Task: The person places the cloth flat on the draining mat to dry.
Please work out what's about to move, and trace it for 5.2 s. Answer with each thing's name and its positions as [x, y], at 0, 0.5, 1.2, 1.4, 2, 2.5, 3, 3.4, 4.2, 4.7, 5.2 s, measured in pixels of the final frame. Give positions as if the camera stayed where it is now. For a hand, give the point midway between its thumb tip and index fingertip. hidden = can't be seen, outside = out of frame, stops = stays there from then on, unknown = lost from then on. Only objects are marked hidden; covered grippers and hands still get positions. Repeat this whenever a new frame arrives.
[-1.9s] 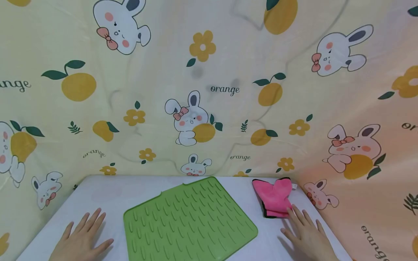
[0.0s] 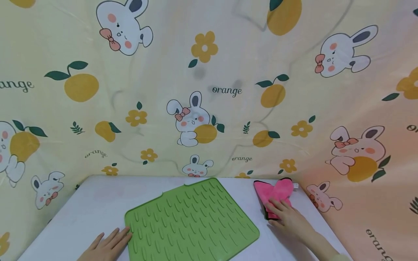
pink cloth with black trim: [274, 196] [273, 195] [273, 194] [273, 194] [272, 193] [273, 190] [266, 189] [249, 186] [197, 208] [186, 221] [186, 224]
right hand: [270, 212] [267, 214] [269, 215] [269, 215] [272, 209] [280, 199] [279, 190] [263, 190] [210, 218] [191, 247] [188, 255]

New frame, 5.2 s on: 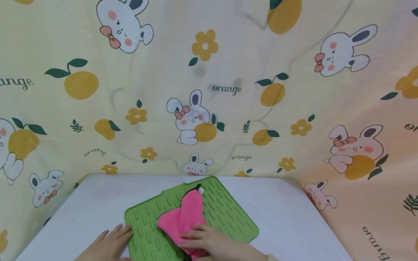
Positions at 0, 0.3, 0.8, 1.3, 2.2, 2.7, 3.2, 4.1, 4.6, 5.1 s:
pink cloth with black trim: [186, 222] [187, 225] [189, 226] [190, 226] [190, 226] [191, 221] [193, 218] stops
left hand: [140, 246] [153, 226] [167, 216] [171, 219] [172, 220] [173, 211] [173, 206] [168, 207] [170, 203] [180, 222]
right hand: [188, 252] [194, 227] [201, 200] [200, 202] [202, 204] [207, 195] [213, 189] [217, 192] [217, 191] [213, 213]

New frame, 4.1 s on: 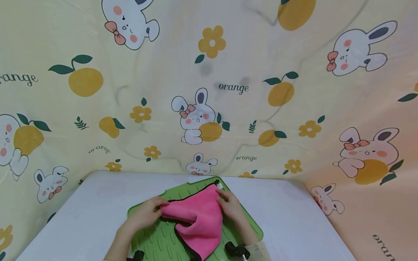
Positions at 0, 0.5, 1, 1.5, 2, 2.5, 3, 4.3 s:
left hand: [171, 208] [173, 203] [183, 223] [186, 232] [186, 231] [200, 249] [198, 244] [180, 216]
right hand: [221, 193] [221, 192] [217, 215] [215, 227] [217, 217] [218, 217] [219, 216] [205, 231]

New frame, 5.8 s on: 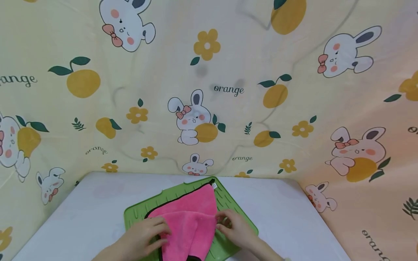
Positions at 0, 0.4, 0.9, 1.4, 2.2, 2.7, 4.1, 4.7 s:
pink cloth with black trim: [188, 223] [187, 223] [185, 224] [177, 224] [175, 225] [175, 225] [179, 224] [189, 226]
left hand: [174, 239] [186, 259] outside outside outside outside outside outside
right hand: [218, 221] [217, 219] [213, 212] [192, 207] [192, 215] [197, 237] [215, 222] [235, 232]

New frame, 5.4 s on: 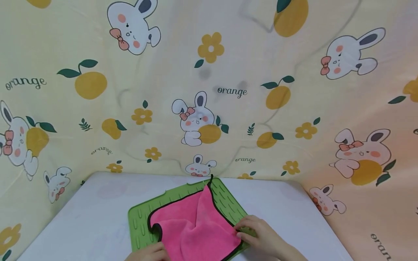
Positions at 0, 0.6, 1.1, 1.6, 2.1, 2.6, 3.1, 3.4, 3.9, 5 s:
left hand: outside [167, 250] [168, 248] [167, 255] [163, 236] [158, 213] [160, 213] [159, 213] [157, 204] [153, 203]
right hand: [239, 232] [237, 229] [239, 225] [246, 225] [237, 203] [223, 186] [215, 184] [213, 185] [219, 184] [218, 187]

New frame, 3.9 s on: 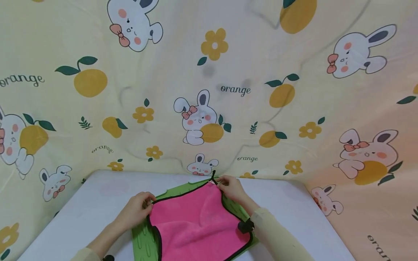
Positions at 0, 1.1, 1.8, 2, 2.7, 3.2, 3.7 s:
left hand: [158, 203] [155, 202] [162, 211] [169, 221] [176, 240] [176, 240] unknown
right hand: [221, 183] [220, 186] [221, 198] [219, 208] [223, 217] [234, 212] unknown

